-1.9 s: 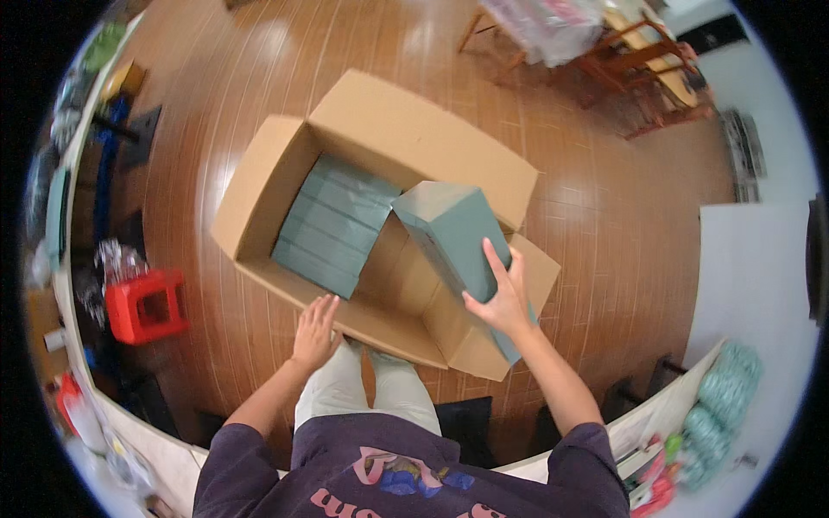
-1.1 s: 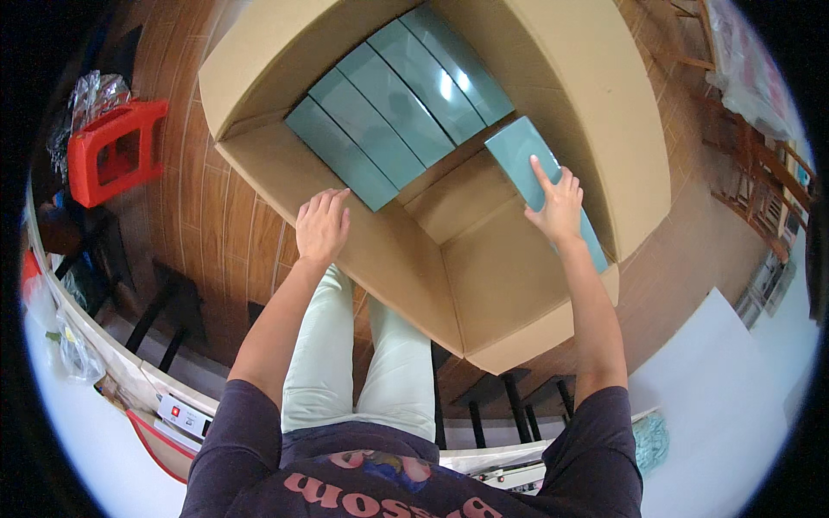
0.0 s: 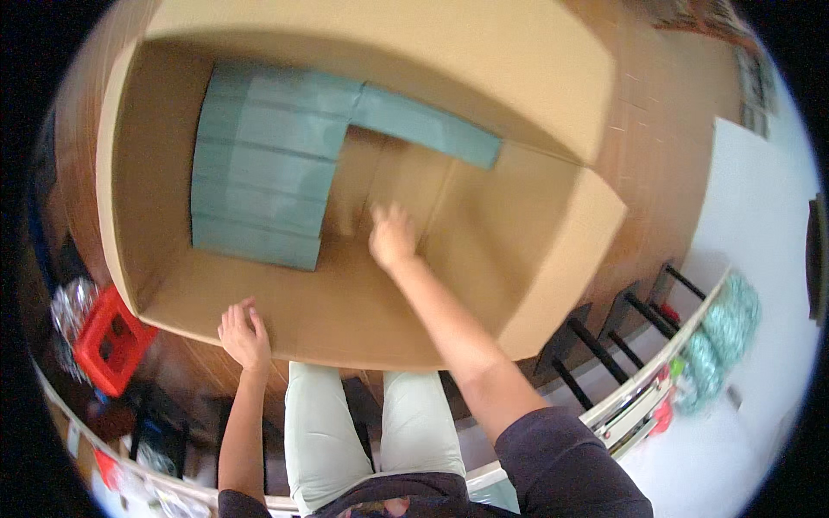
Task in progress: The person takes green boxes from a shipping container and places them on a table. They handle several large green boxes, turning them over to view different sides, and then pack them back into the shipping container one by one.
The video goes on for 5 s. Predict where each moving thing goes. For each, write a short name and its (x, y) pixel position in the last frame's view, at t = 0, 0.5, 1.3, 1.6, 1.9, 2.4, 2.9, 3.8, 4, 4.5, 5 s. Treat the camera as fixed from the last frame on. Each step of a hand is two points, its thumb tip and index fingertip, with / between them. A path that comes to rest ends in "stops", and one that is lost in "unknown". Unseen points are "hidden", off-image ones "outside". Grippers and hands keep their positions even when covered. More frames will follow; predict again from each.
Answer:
left hand: (251, 310)/(249, 303) (336, 285)/(335, 282) (447, 446)/(451, 424) (433, 413)/(429, 396) (400, 381)/(391, 372) outside/(487, 505) outside outside stops
right hand: (381, 227)/(378, 205) (480, 411)/(486, 404) outside outside outside outside outside outside stops

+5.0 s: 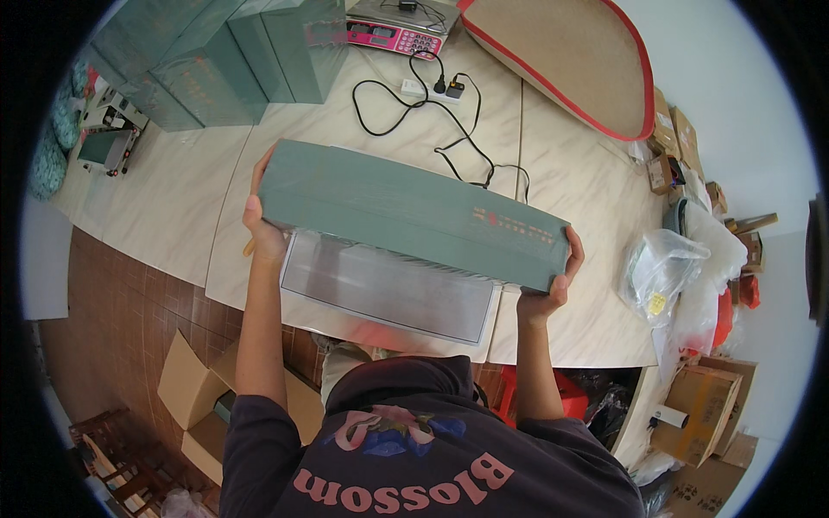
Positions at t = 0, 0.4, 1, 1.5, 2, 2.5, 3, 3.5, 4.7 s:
green shrink-wrapped box: (412, 219) (410, 219) (413, 219) (472, 218) (344, 200) (363, 207) (439, 233) (353, 185) (366, 133)
right hand: (565, 277)/(568, 226) (562, 276)/(569, 225) (563, 269)/(569, 223) (632, 271)/(624, 232) (489, 229)/(477, 192) (514, 257)/(504, 217) (513, 323)/(534, 255) (351, 232)/(312, 164) (453, 247)/(468, 171)

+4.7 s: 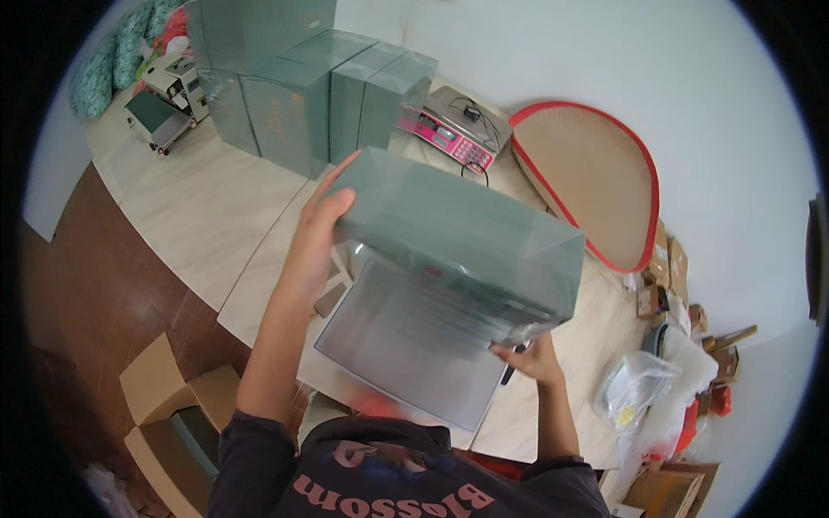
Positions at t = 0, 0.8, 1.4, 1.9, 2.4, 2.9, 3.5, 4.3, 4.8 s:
green shrink-wrapped box: (453, 253) (499, 283) (514, 291) (516, 290) (518, 289) (518, 288) (520, 281) (521, 284) (516, 274)
left hand: (339, 193)/(354, 163) (446, 225)/(442, 181) (437, 218)/(428, 175) (435, 217)/(426, 179) (441, 218)/(428, 177) (436, 215)/(433, 179) (429, 210)/(425, 177) (427, 219)/(423, 172) (415, 212)/(415, 162)
right hand: (489, 355)/(514, 300) (508, 357)/(524, 318) (595, 319)/(593, 273) (598, 321)/(593, 277) (599, 321)/(594, 277) (600, 322)/(592, 281) (597, 323)/(589, 286) (601, 330)/(587, 287) (595, 325)/(579, 286)

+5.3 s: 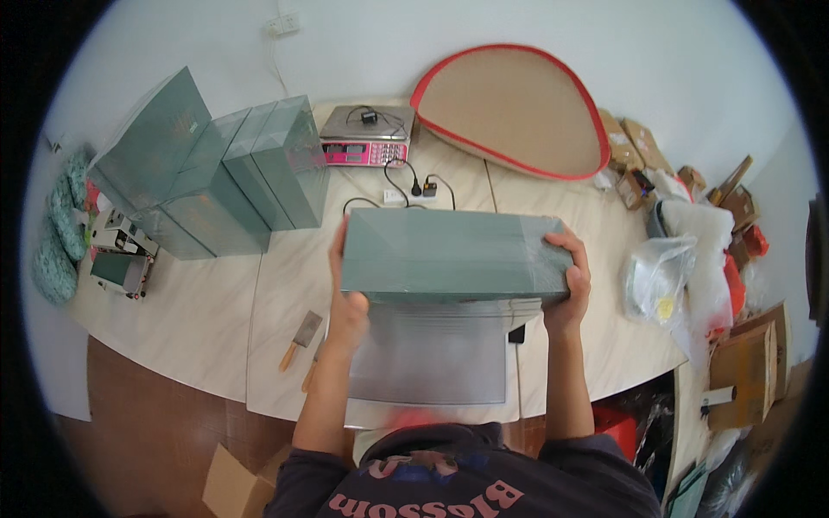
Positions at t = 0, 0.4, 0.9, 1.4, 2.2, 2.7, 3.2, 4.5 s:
green shrink-wrapped box: (451, 263) (437, 272) (413, 311) (448, 317) (458, 312) (357, 326) (414, 311) (379, 274)
left hand: (369, 294)/(347, 234) (370, 334)/(334, 265) (468, 349)/(475, 273) (379, 307)/(362, 259) (343, 320)/(335, 279) (225, 334)/(234, 307) (275, 302)/(282, 275) (248, 280)/(261, 252)
right hand: (575, 270)/(545, 237) (565, 284)/(541, 249) (547, 333)/(540, 320) (583, 324)/(573, 307) (600, 318)/(590, 285) (470, 329)/(457, 295) (539, 326)/(523, 296) (452, 351)/(476, 284)

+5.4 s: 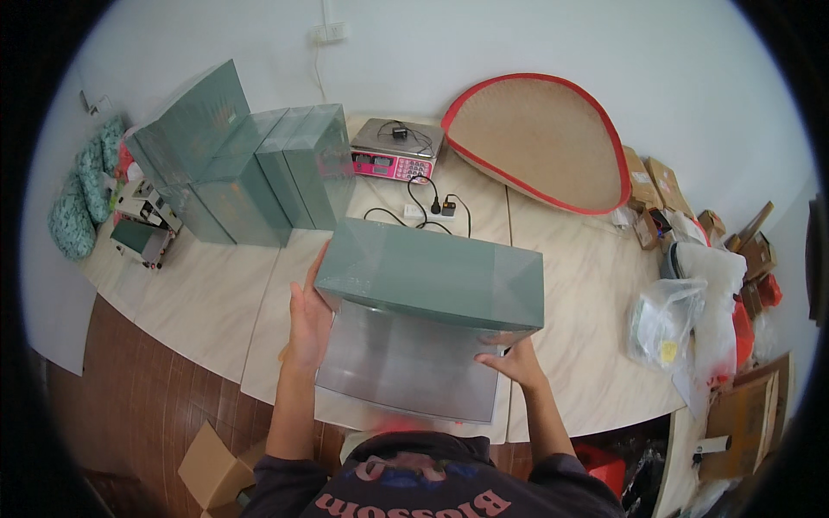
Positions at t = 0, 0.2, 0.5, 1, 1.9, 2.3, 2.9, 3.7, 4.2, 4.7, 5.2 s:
green shrink-wrapped box: (427, 285) (432, 284) (429, 282) (410, 266) (422, 296) (422, 296) (422, 296) (430, 298) (542, 371) (515, 448) (527, 440)
left hand: (291, 280)/(329, 248) (284, 298)/(319, 266) (285, 332)/(309, 302) (293, 364)/(302, 349) (447, 430)/(466, 426) (442, 426)/(456, 421) (446, 459)/(460, 448) (311, 396)/(317, 391) (379, 357)/(427, 372) (437, 401)/(475, 368) (422, 414)/(441, 380)
right hand: (473, 363)/(499, 303) (518, 337)/(547, 258) (524, 311)/(543, 247) (521, 337)/(558, 283) (413, 488)/(414, 488) (404, 480)/(403, 478) (459, 507)/(461, 505) (427, 332)/(419, 234) (682, 377)/(668, 358) (551, 472)/(534, 456) (629, 468)/(614, 457)

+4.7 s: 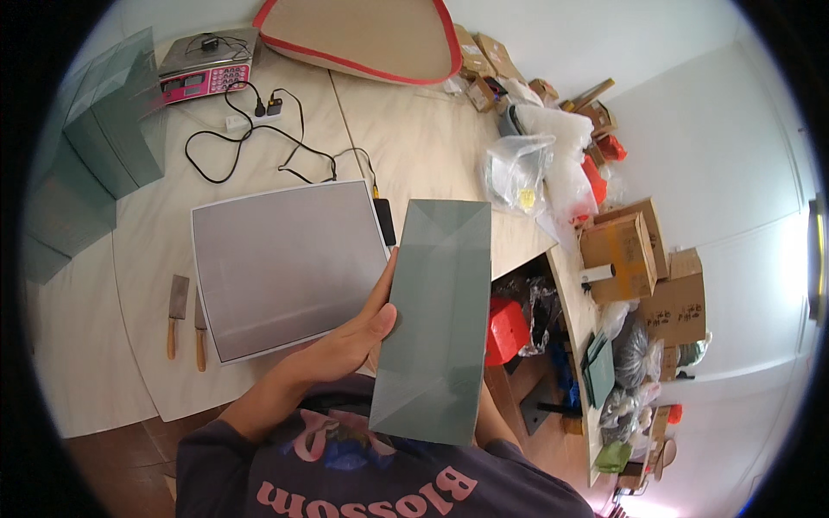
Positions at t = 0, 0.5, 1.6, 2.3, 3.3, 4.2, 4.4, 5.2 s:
green shrink-wrapped box: (434, 321) (446, 309) (377, 244) (416, 240) (411, 293) (294, 277) (294, 262) (284, 287)
left hand: (390, 304)/(394, 254) (359, 329)/(349, 285) (282, 355)/(302, 345) (271, 302)/(301, 288) (343, 301)/(349, 262) (199, 292)/(203, 285) (205, 277)/(202, 274) (185, 298)/(184, 282)
right hand: (476, 329)/(450, 322) (555, 301)/(532, 296) (392, 243)/(415, 133) (557, 219)/(538, 210) (495, 318)/(465, 310) (384, 238)/(373, 233) (383, 226)/(374, 219) (378, 239)/(372, 229)

